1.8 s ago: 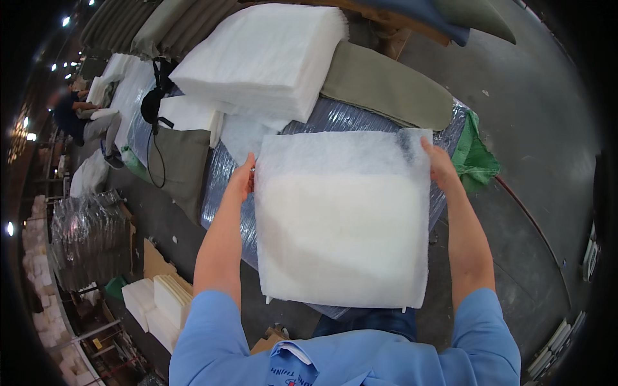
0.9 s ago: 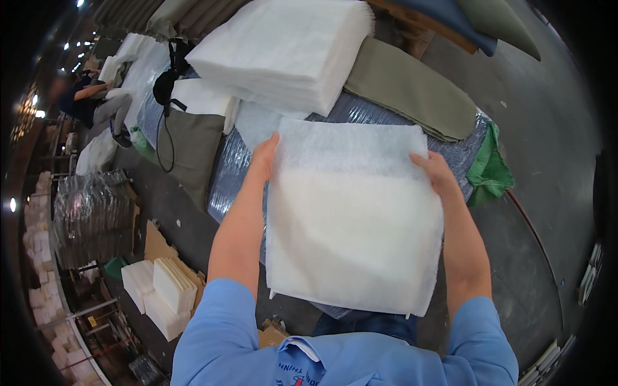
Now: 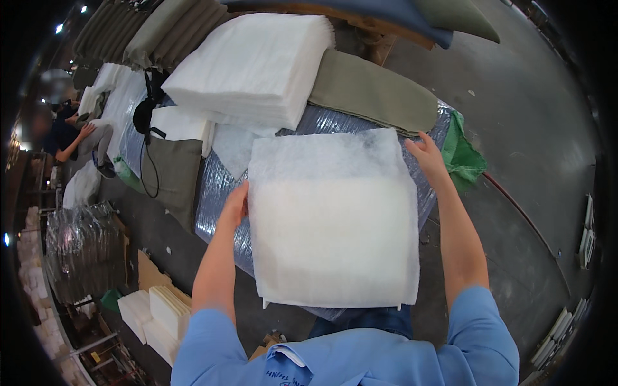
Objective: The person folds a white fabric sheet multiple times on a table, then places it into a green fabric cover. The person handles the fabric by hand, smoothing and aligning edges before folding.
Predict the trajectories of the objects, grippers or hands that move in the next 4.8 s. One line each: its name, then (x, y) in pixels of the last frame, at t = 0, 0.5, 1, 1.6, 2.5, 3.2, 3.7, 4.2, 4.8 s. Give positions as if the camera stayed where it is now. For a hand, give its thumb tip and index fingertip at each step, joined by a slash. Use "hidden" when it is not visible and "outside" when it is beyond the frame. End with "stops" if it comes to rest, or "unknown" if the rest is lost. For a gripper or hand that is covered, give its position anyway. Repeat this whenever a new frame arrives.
thin white batting sheet: (333, 217) (336, 214) (334, 217) (333, 219) (335, 221) (325, 223) stops
small white batting scrap: hidden hidden hidden hidden hidden hidden (375, 149) (377, 153) (414, 106)
left hand: (247, 177)/(257, 183) (245, 223)/(244, 227) (254, 260)/(255, 257) (259, 268)/(258, 266) (254, 172)/(240, 166) (409, 192)/(400, 166) (396, 173)/(365, 149) (383, 172)/(365, 154) (395, 173)/(376, 147)
right hand: (405, 140)/(416, 135) (417, 241)/(417, 245) (412, 261)/(416, 263) (405, 270)/(410, 269) (403, 155)/(395, 166) (372, 145)/(371, 146) (375, 147)/(374, 145) (383, 149)/(380, 143) (417, 99)/(413, 102)

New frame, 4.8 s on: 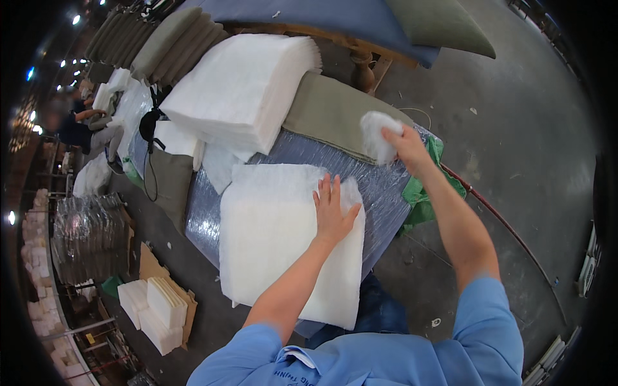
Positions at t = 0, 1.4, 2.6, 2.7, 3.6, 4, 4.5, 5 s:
thin white batting sheet: (288, 241) (290, 236) (290, 236) (290, 236) (290, 236) (299, 241) (274, 251) (283, 250)
small white batting scrap: (379, 135) (266, 287) (260, 294) (265, 292) (310, 281) (369, 207) (296, 285) (345, 214)
left hand: (353, 202)/(335, 176) (236, 292)/(243, 282) (229, 298)/(238, 284) (230, 301)/(240, 286) (309, 281)/(309, 274) (328, 198)/(333, 177) (276, 248)/(285, 245) (281, 279)/(289, 267)
right hand: (380, 129)/(379, 130) (286, 274)/(283, 274) (274, 287)/(277, 287) (289, 278)/(293, 279) (310, 291)/(312, 282) (360, 211)/(359, 205) (304, 281)/(302, 277) (349, 223)/(351, 219)

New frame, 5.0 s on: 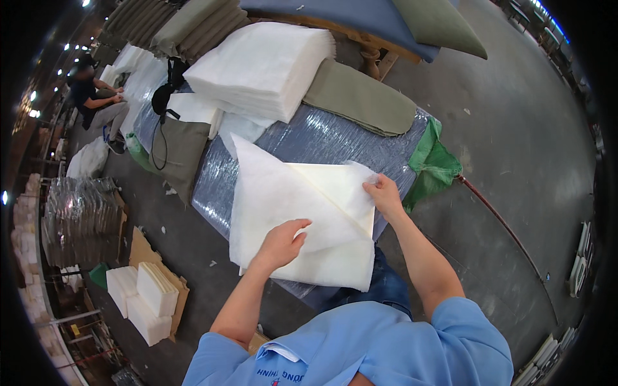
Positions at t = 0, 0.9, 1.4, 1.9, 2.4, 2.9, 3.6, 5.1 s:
thin white batting sheet: (295, 217) (282, 224) stops
small white batting scrap: (359, 177) (354, 184) (360, 184) (356, 185) (360, 183) (294, 180) (350, 188) (351, 182)
left hand: (301, 234)/(309, 222) (358, 201)/(348, 172) (356, 199)/(347, 173) (360, 214)/(350, 189) (353, 180)/(349, 162) (291, 171)/(292, 167) (347, 181)/(349, 179) (348, 201)/(336, 170)
right hand: (363, 184)/(364, 182) (366, 182)/(369, 182) (393, 186)/(394, 183) (362, 182)/(365, 181) (370, 190)/(375, 187) (365, 187)/(369, 186) (361, 181)/(366, 180) (371, 161)/(363, 161)

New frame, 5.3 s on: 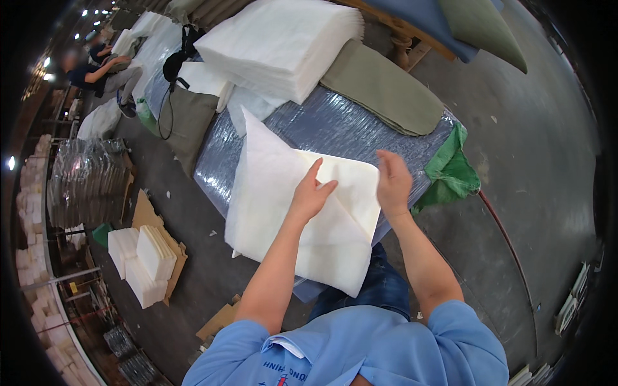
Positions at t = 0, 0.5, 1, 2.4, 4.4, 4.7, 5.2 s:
thin white batting sheet: (282, 207) (282, 207) (282, 207) (280, 233) (267, 231) (267, 231) (272, 243)
small white batting scrap: (350, 183) (324, 196) (315, 206) (335, 168) (265, 162) (265, 162) hidden
left hand: (336, 187)/(319, 164) (313, 191)/(306, 170) (309, 208)/(298, 183) (257, 260)/(254, 248) (262, 181)/(247, 167) (221, 224)/(214, 219) (262, 259)/(269, 263)
right hand: (379, 161)/(381, 150) (333, 188)/(329, 187) (321, 195)/(320, 197) (342, 160)/(342, 159) (269, 165)/(264, 142) (273, 181)/(263, 160) (345, 152)/(343, 130)

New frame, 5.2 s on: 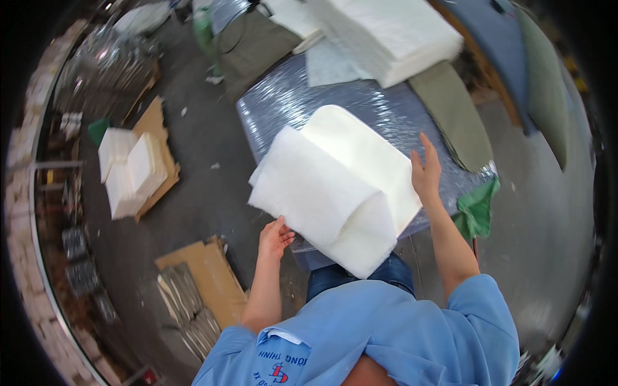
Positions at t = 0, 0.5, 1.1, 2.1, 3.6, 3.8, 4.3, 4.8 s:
thin white batting sheet: (321, 203) (334, 220) (366, 166) (358, 174) (361, 173) stops
left hand: (281, 213)/(283, 219) (286, 148)/(294, 152) (379, 70)/(378, 76) (311, 99)/(302, 104) (325, 85)/(321, 92) (315, 89)/(316, 102) (315, 95)/(310, 105) (313, 96)/(312, 104)
right hand: (414, 152)/(422, 134) (384, 239)/(406, 222) (378, 209)/(392, 195) (434, 182)/(434, 188) (434, 174)/(432, 181) (432, 185)/(425, 193) (437, 199)/(437, 202) (431, 198)/(427, 201)

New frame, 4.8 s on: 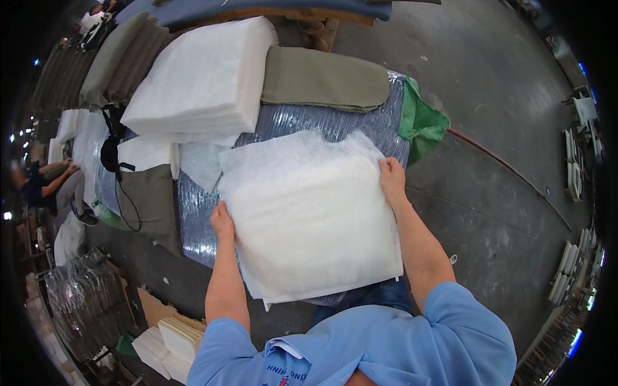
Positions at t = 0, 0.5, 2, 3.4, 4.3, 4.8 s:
left hand: (221, 198)/(227, 202) (215, 200)/(226, 204) (243, 263)/(248, 268) (252, 272)/(250, 265) (249, 257)/(253, 258) (243, 261)/(243, 264)
right hand: (380, 159)/(381, 164) (383, 157)/(379, 165) (394, 220)/(399, 222) (397, 251)/(400, 242) (391, 224)/(389, 230) (394, 225)/(392, 231)

